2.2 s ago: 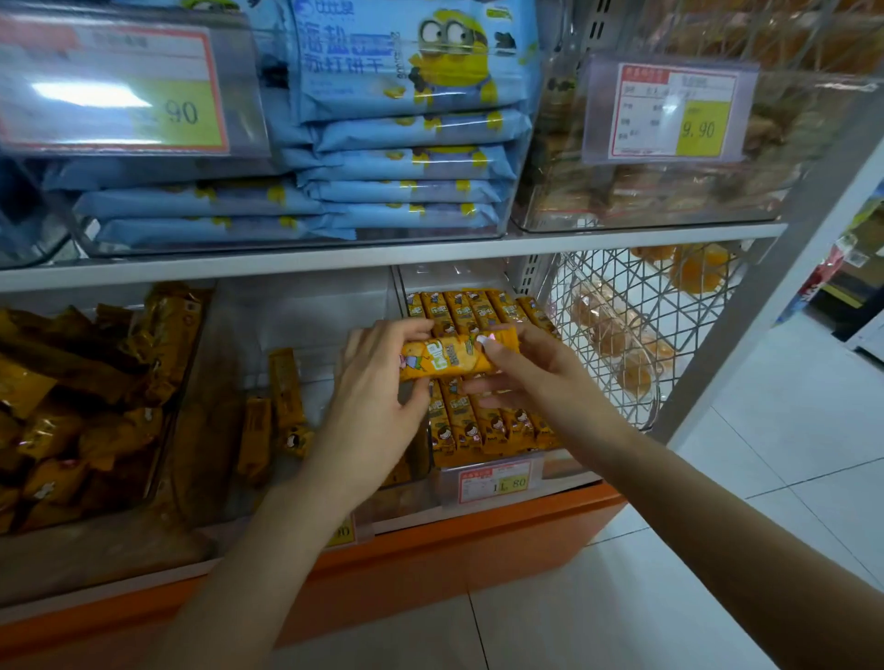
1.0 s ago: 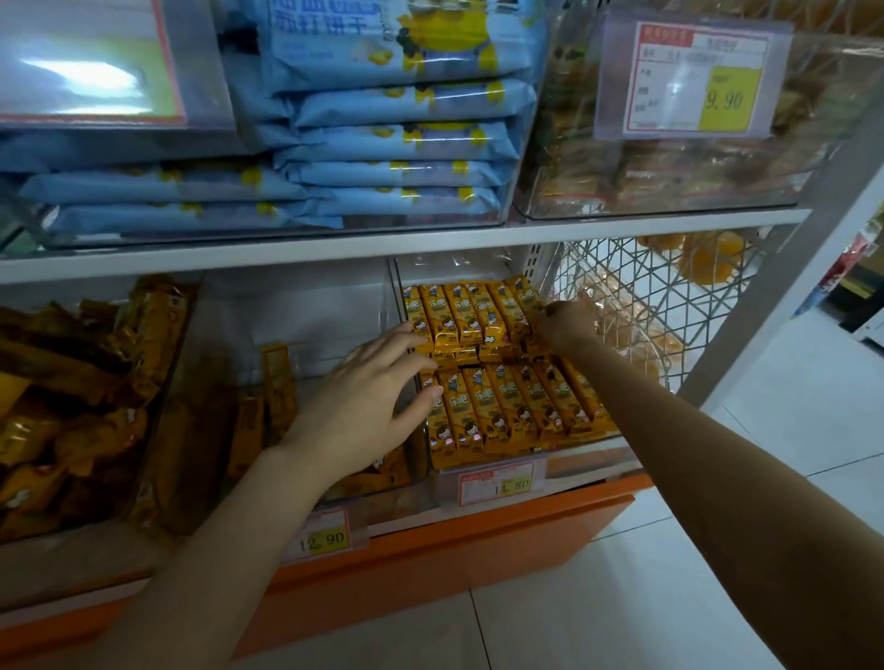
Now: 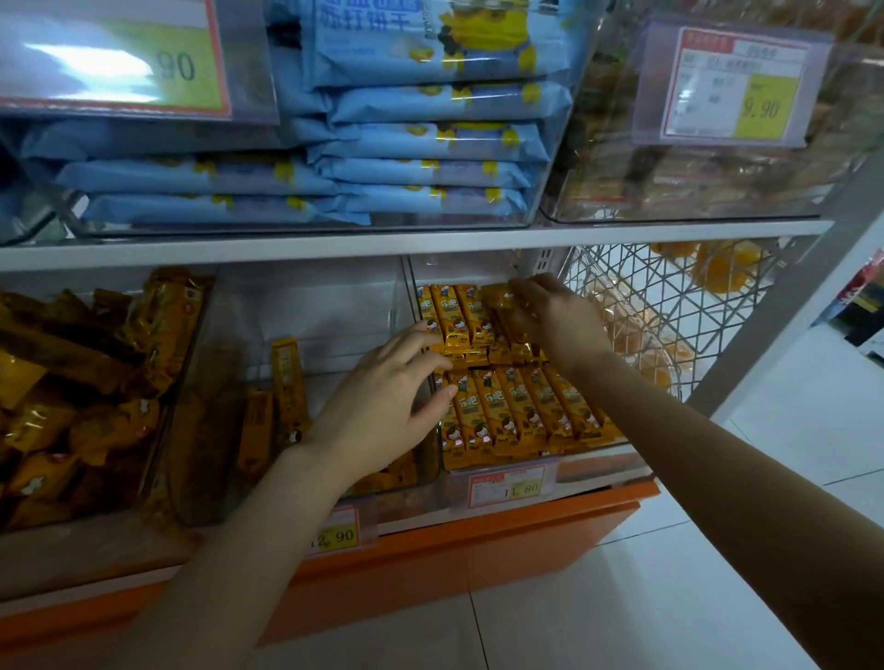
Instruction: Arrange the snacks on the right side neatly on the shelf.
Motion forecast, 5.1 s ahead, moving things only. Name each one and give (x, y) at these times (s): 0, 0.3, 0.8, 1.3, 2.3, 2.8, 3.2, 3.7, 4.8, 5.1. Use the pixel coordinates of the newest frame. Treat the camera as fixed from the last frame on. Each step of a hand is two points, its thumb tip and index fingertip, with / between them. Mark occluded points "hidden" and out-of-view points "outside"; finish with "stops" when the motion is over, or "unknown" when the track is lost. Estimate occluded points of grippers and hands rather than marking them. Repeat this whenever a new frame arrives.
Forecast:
orange wrapped snack bar: (506, 312) (495, 323) (470, 319) (513, 305) (524, 310) stops
orange wrapped snack bar: hidden hidden hidden hidden hidden hidden (315, 426) (283, 422) (504, 361) (516, 381)
orange wrapped snack bar: hidden hidden hidden hidden hidden hidden hidden (223, 336) (340, 370) (390, 360)
left hand: (461, 384)/(456, 358) (503, 354)/(475, 283) (463, 319)/(465, 295) (455, 379)/(446, 374) (367, 394)/(374, 369) (189, 460)/(203, 441) (186, 460)/(204, 443) (232, 385)/(194, 315) (333, 369)/(320, 354) (383, 329)/(385, 322)
right hand: (514, 302)/(509, 273) (517, 306)/(520, 294) (487, 372)/(468, 342) (518, 313)/(532, 318) (454, 333)/(447, 314) (293, 455)/(328, 381) (283, 440)/(314, 380) (213, 353)/(251, 328) (502, 353)/(502, 322) (515, 362)/(518, 332)

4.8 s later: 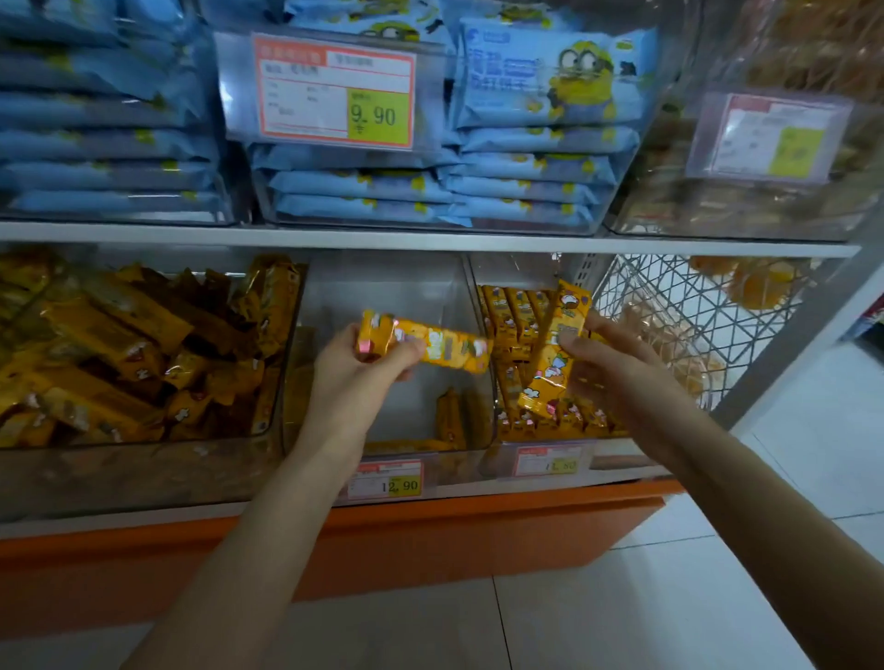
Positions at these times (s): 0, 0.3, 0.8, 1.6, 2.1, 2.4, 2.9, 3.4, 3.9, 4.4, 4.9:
orange wrapped snack bar: (555, 349) (563, 370) (508, 378) (538, 351) (504, 379) (501, 399) (503, 396) stops
orange wrapped snack bar: (424, 343) (466, 339) (468, 360) (468, 366) (471, 385) (467, 390) (490, 375) (557, 382) (523, 390) stops
left hand: (419, 341)/(409, 328) (458, 313)/(458, 308) (457, 324)/(457, 321) (458, 331)/(464, 328) (465, 348)/(464, 343) (459, 354)/(461, 348) (477, 344)/(464, 334) (498, 386)/(513, 365) (499, 394)/(505, 378) (481, 403)/(484, 379) (295, 411)/(295, 397)
right hand: (559, 338)/(556, 316) (564, 351)/(566, 328) (510, 366)/(513, 351) (546, 348)/(547, 318) (499, 339)/(513, 326) (494, 381)/(498, 351) (508, 350)/(496, 356) (545, 362)/(560, 354) (518, 382)/(525, 375) (528, 375)/(530, 357) (358, 362)/(371, 333)

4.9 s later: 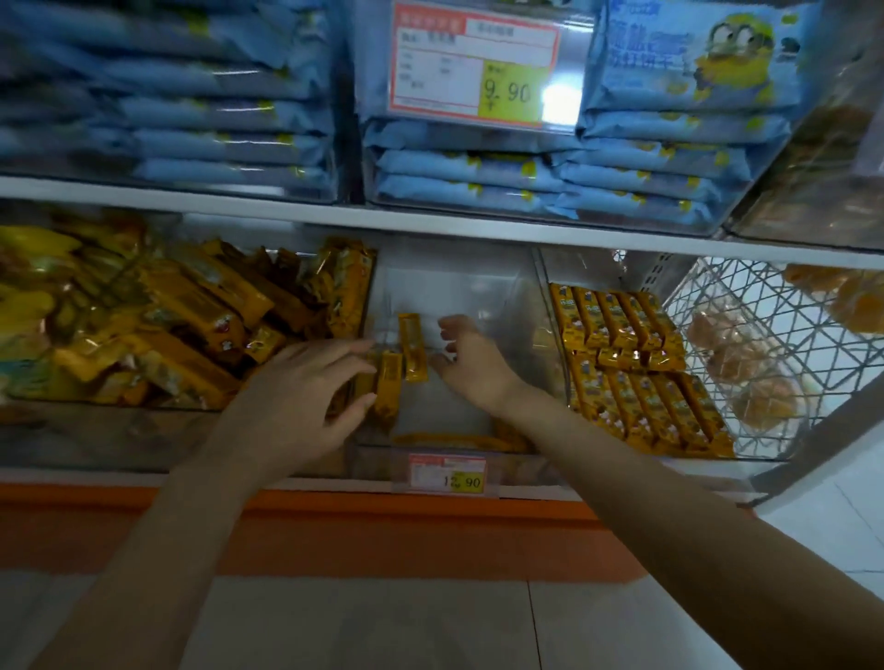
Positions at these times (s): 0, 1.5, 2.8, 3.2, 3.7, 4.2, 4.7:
orange wrapped snack bar: (412, 347) (447, 305) (495, 362) (583, 351) (631, 389) (616, 401) (637, 399)
orange wrapped snack bar: (389, 385) (443, 394) (464, 398) (477, 379) (541, 361) (546, 369) (583, 372)
left hand: (371, 395)/(367, 381) (443, 372)/(428, 353) (481, 342)/(486, 337) (478, 337)/(486, 325) (544, 328)/(546, 315) (544, 339)/(549, 322) (582, 345)/(572, 330)
right hand: (426, 351)/(438, 323) (421, 393)/(452, 337) (499, 394)/(498, 366) (570, 393)/(606, 362) (626, 408)/(651, 381) (631, 401)/(628, 400) (658, 363)/(644, 353)

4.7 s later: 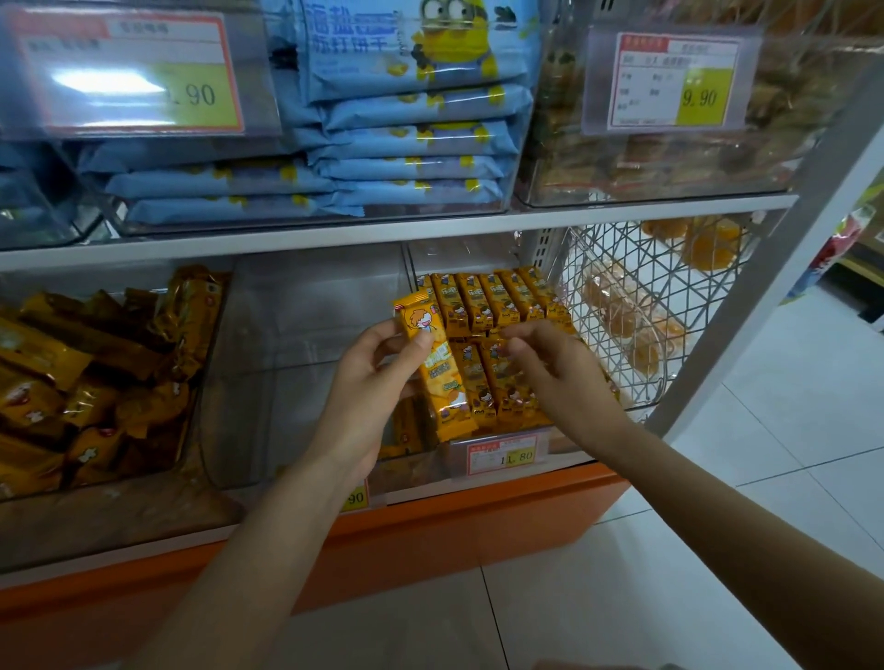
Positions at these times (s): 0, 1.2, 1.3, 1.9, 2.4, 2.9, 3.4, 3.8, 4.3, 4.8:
orange wrapped snack bar: (437, 365) (528, 373) stops
orange wrapped snack bar: (382, 451) (382, 451) (382, 451) (382, 451) (336, 459) (282, 373) (112, 366) (150, 372) (125, 362) (158, 375)
orange wrapped snack bar: (405, 422) (405, 422) (405, 422) (405, 422) (405, 422) (405, 422) (405, 422) (400, 439) (319, 398) (252, 390)
left hand: (427, 339)/(425, 324) (438, 392)/(443, 372) (438, 393)/(443, 372) (296, 398)/(297, 373) (235, 444)/(245, 430) (223, 407)/(220, 350) (175, 386)/(144, 360) (192, 392)/(163, 353) (167, 378)/(161, 364) (228, 399)/(188, 361)
right hand: (513, 339)/(501, 331) (536, 376)/(534, 360) (536, 375)/(533, 351) (412, 373)/(390, 348) (339, 463)/(323, 442) (289, 355)/(290, 331) (320, 446)/(301, 433) (317, 461)/(332, 473) (278, 389)/(284, 399) (243, 399)/(243, 386)

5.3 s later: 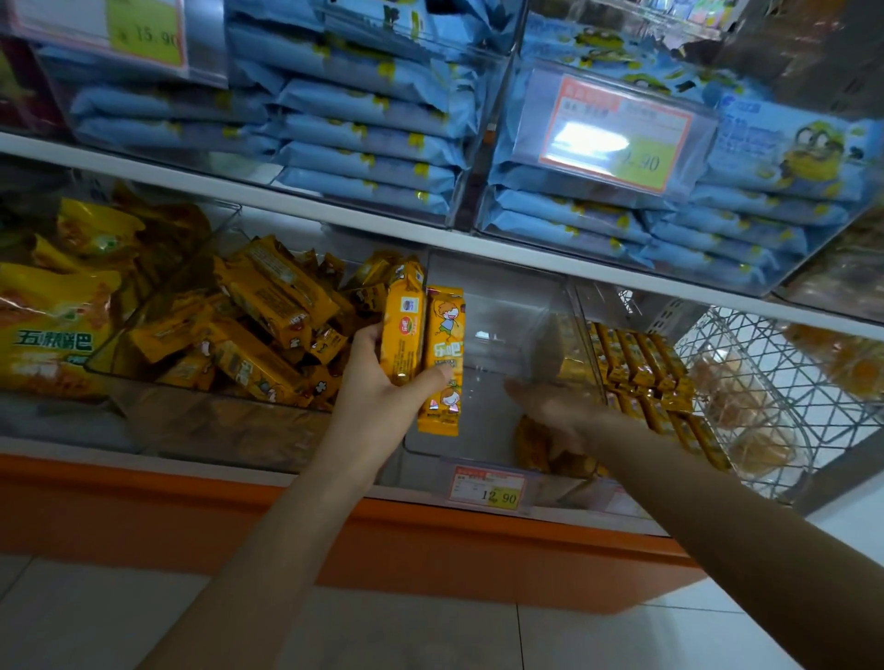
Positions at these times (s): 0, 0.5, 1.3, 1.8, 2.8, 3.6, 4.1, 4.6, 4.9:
orange wrapped snack bar: (402, 323) (392, 321) (521, 350) (617, 339) (649, 354) (670, 391) (691, 395) (708, 406) (712, 408)
orange wrapped snack bar: (442, 361) (435, 355) (539, 383) (620, 372) (651, 387) (690, 407) (717, 427) (716, 445) (729, 444)
orange wrapped snack bar: (533, 442) (483, 420) (587, 434) (689, 407) (709, 431) (704, 441) stops
left hand: (450, 363)/(411, 321) (441, 361)/(402, 319) (547, 386)/(513, 347) (628, 378)/(595, 343) (655, 390)/(620, 349) (686, 422)/(652, 383) (647, 382)/(673, 369) (673, 399)/(677, 378) (690, 407)/(665, 376)
right hand: (502, 374)/(512, 389) (476, 434)/(488, 433) (577, 450)/(600, 422) (708, 407)/(702, 392) (710, 417)/(720, 418) (693, 424)/(690, 398) (728, 437)/(730, 413) (730, 449)/(720, 438) (716, 446)/(722, 422)

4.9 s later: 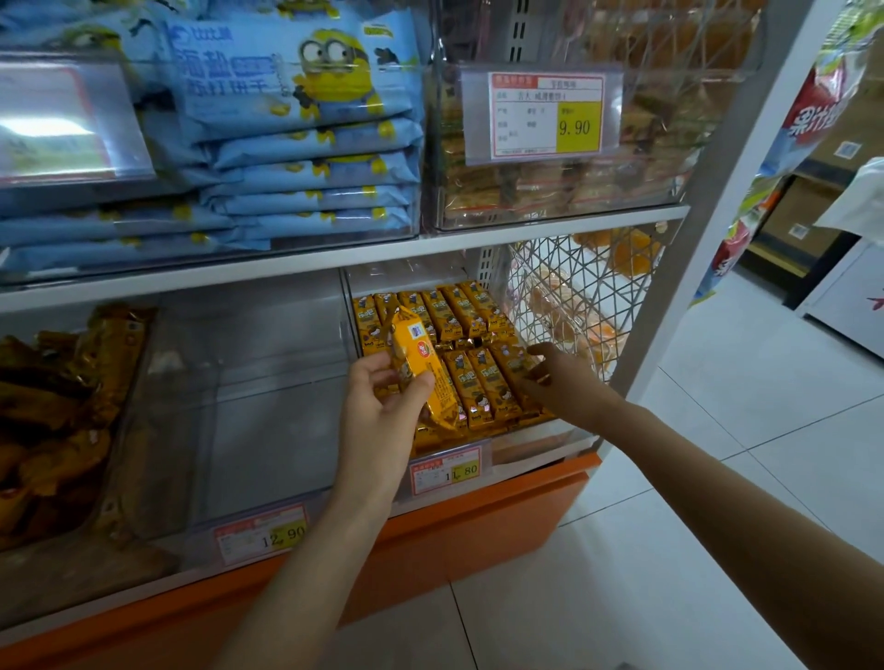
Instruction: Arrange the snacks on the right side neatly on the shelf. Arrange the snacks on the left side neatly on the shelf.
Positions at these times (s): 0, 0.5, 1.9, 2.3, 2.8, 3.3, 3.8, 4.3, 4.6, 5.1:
orange wrapped snack bar: (424, 367) (434, 363) (534, 363) (523, 355) (514, 386) stops
orange wrapped snack bar: (529, 370) hidden (508, 381) stops
orange wrapped snack bar: hidden hidden hidden hidden outside outside outside outside outside (95, 406)
orange wrapped snack bar: hidden hidden hidden hidden outside outside outside outside outside (15, 480)
left hand: (426, 367)/(401, 343) (444, 368)/(405, 345) (383, 412)/(378, 399) (380, 423)/(379, 398) (93, 444)/(96, 410) outside outside outside outside (30, 427)/(31, 410)
right hand: (520, 377)/(526, 349) (474, 380)/(475, 346) (559, 378)/(537, 360) (534, 378)/(519, 346) (226, 435)/(198, 405) outside outside outside outside (88, 465)/(94, 398)

